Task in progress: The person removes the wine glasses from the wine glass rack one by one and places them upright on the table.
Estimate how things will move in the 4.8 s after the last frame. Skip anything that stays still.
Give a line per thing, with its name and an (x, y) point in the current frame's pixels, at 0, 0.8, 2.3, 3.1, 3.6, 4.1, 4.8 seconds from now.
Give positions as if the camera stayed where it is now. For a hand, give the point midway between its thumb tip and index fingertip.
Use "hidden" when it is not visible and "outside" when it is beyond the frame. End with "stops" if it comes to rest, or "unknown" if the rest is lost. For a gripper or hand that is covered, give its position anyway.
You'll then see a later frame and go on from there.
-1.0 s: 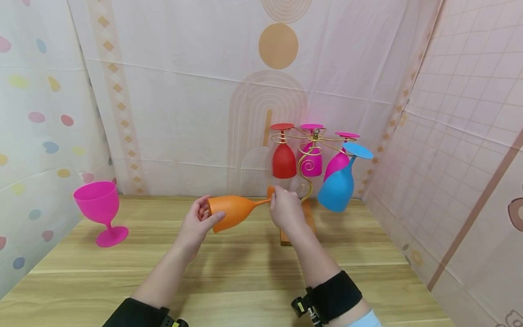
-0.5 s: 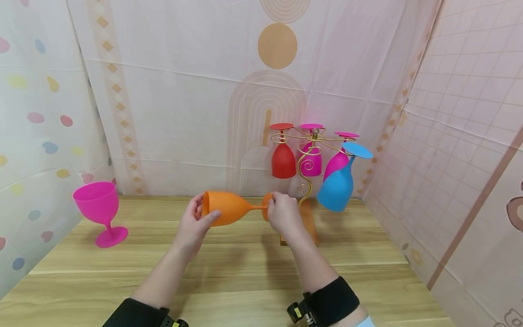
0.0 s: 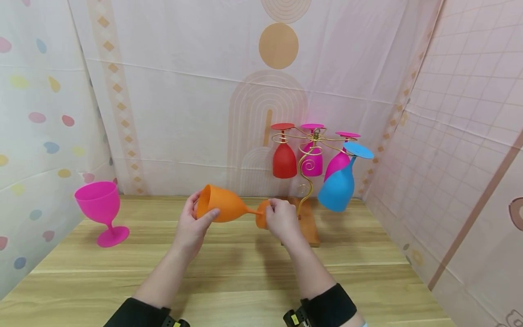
orange plastic wine glass: (228, 205) (224, 205) (191, 193) (161, 195) (148, 200) (144, 208) (141, 211)
left hand: (201, 199) (200, 197) (179, 188) (149, 187) (135, 189) (130, 194) (126, 200)
right hand: (254, 204) (250, 210) (246, 211) (242, 216) unknown

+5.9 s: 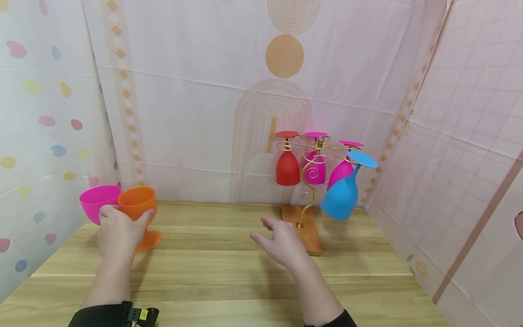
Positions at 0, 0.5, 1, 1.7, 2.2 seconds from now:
left hand: (123, 211) (121, 210) (122, 208) (138, 199) (162, 200)
right hand: (244, 225) (244, 225) (245, 225) (244, 219) (244, 200)

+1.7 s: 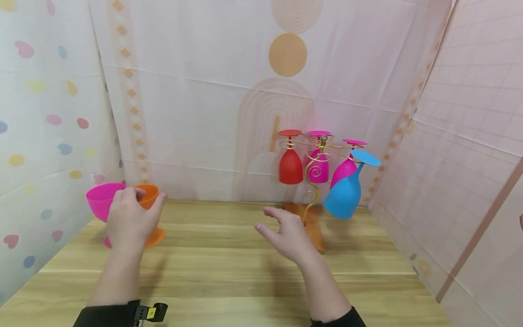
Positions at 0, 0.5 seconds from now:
left hand: (143, 196) (167, 197)
right hand: (248, 217) (248, 198)

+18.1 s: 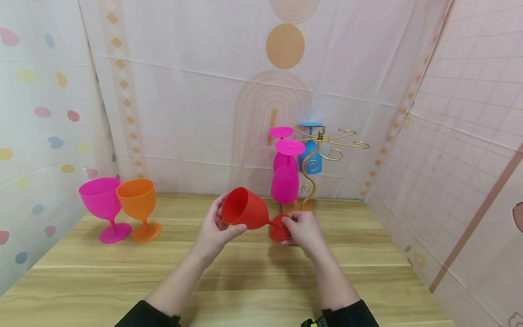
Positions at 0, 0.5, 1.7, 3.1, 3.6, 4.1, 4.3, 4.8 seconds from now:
red plastic wine glass: (251, 212) (245, 211) (223, 201) (180, 206) (178, 210) (175, 208) stops
left hand: (227, 207) (225, 205) (209, 194) (167, 192) (165, 196) (159, 195) stops
right hand: (269, 220) (264, 221) (254, 220) (249, 229) stops

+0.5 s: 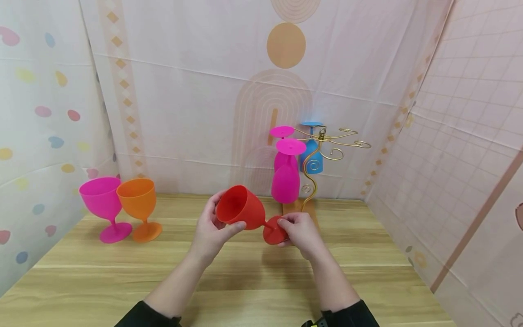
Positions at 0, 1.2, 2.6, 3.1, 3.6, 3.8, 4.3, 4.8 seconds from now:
red plastic wine glass: (246, 211) (223, 201) (181, 206) (179, 209) (176, 208) (173, 206) stops
left hand: (226, 205) (210, 193) (167, 192) (166, 196) (160, 194) stops
right hand: (264, 221) (255, 220) (249, 229) stops

